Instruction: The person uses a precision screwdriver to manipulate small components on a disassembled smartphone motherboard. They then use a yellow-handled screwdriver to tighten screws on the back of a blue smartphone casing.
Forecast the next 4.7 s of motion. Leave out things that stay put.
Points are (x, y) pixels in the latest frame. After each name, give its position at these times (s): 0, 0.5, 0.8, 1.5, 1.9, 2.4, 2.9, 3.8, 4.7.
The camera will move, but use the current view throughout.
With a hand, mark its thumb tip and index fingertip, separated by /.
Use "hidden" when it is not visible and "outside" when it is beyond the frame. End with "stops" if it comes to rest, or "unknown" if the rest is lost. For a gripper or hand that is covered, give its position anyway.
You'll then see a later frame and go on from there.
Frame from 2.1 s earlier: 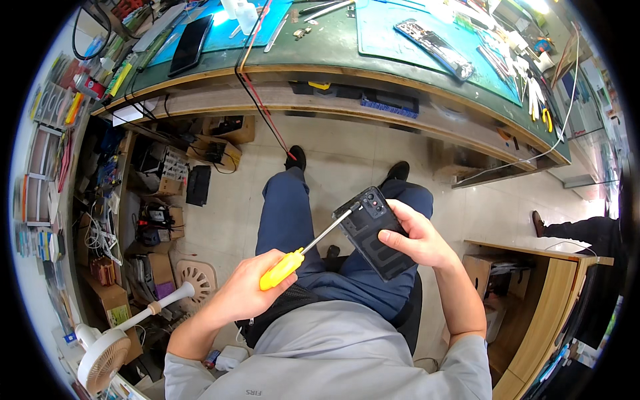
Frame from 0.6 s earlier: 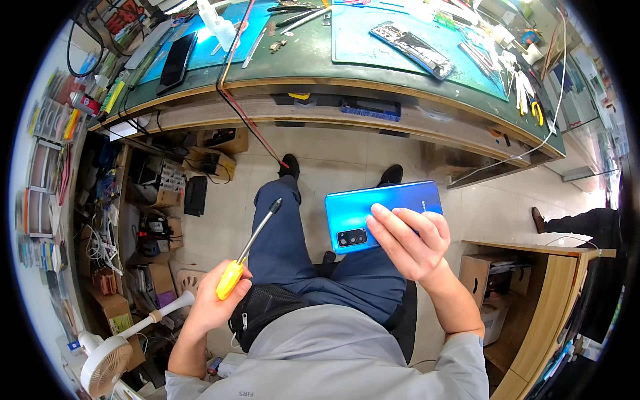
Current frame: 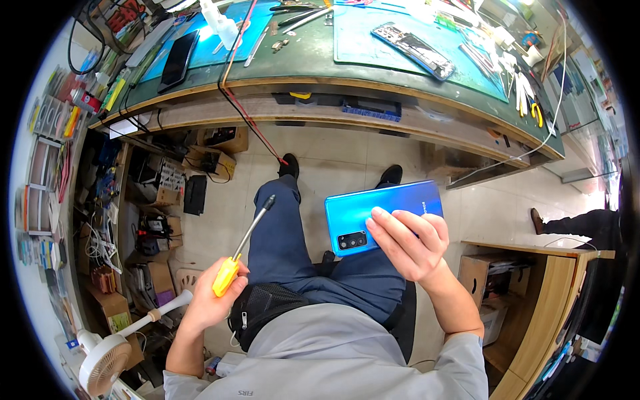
yellow-handled air blow gun: (226, 275) (216, 272) (208, 263) (206, 281) (208, 280) (209, 286) (209, 285) (216, 276) (219, 278)
blue phone back cover with black inner side: (383, 217) (370, 222) (277, 273) (268, 277) (270, 276) (271, 280) (271, 281) (282, 254) (286, 256)
left hand: (245, 280)/(243, 273) (235, 274)/(235, 262) (237, 271)/(229, 252) (238, 283)/(226, 263) (239, 283)/(227, 262) (240, 287)/(228, 266) (238, 286)/(226, 266) (244, 278)/(232, 260) (246, 278)/(235, 259)
right hand: (384, 232)/(375, 221) (377, 229)/(367, 217) (284, 271)/(272, 246) (277, 274)/(260, 265) (278, 272)/(261, 264) (277, 276)/(261, 268) (279, 279)/(264, 266) (293, 274)/(271, 263) (287, 282)/(271, 279)

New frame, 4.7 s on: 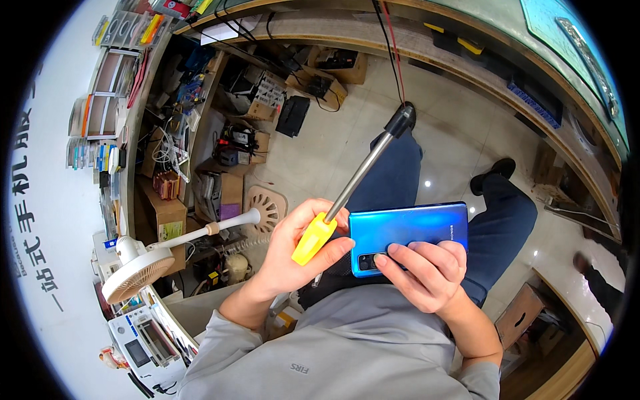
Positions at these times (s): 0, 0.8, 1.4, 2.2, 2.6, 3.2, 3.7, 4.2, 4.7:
yellow-handled air blow gun: (315, 238) (312, 234) (300, 230) (305, 233) (313, 244) (311, 255) (315, 245) (243, 273) (162, 283)
blue phone back cover with black inner side: (408, 238) (407, 235) (393, 255) (384, 246) (410, 247) (410, 249) (415, 243) (420, 205) (405, 205)
left hand: (349, 248)/(344, 221) (344, 241)/(337, 218) (339, 242)/(331, 220) (342, 246)/(330, 222) (351, 255)/(340, 228) (352, 261)/(342, 233) (346, 250)/(338, 225) (244, 263)/(240, 262) (158, 277)/(159, 278)
right hand: (393, 265)/(381, 259) (402, 252)/(400, 244) (402, 255)/(401, 224) (401, 260)/(400, 241) (402, 267)/(399, 265) (399, 275)/(388, 279) (402, 268)/(393, 271) (441, 218)/(425, 221) (423, 227)/(425, 210)

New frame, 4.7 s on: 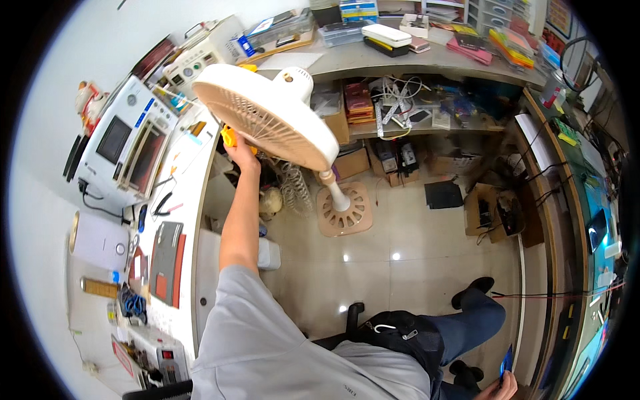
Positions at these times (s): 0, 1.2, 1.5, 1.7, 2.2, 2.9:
left hand: (237, 130)/(233, 130) (531, 308)/(554, 294) unknown

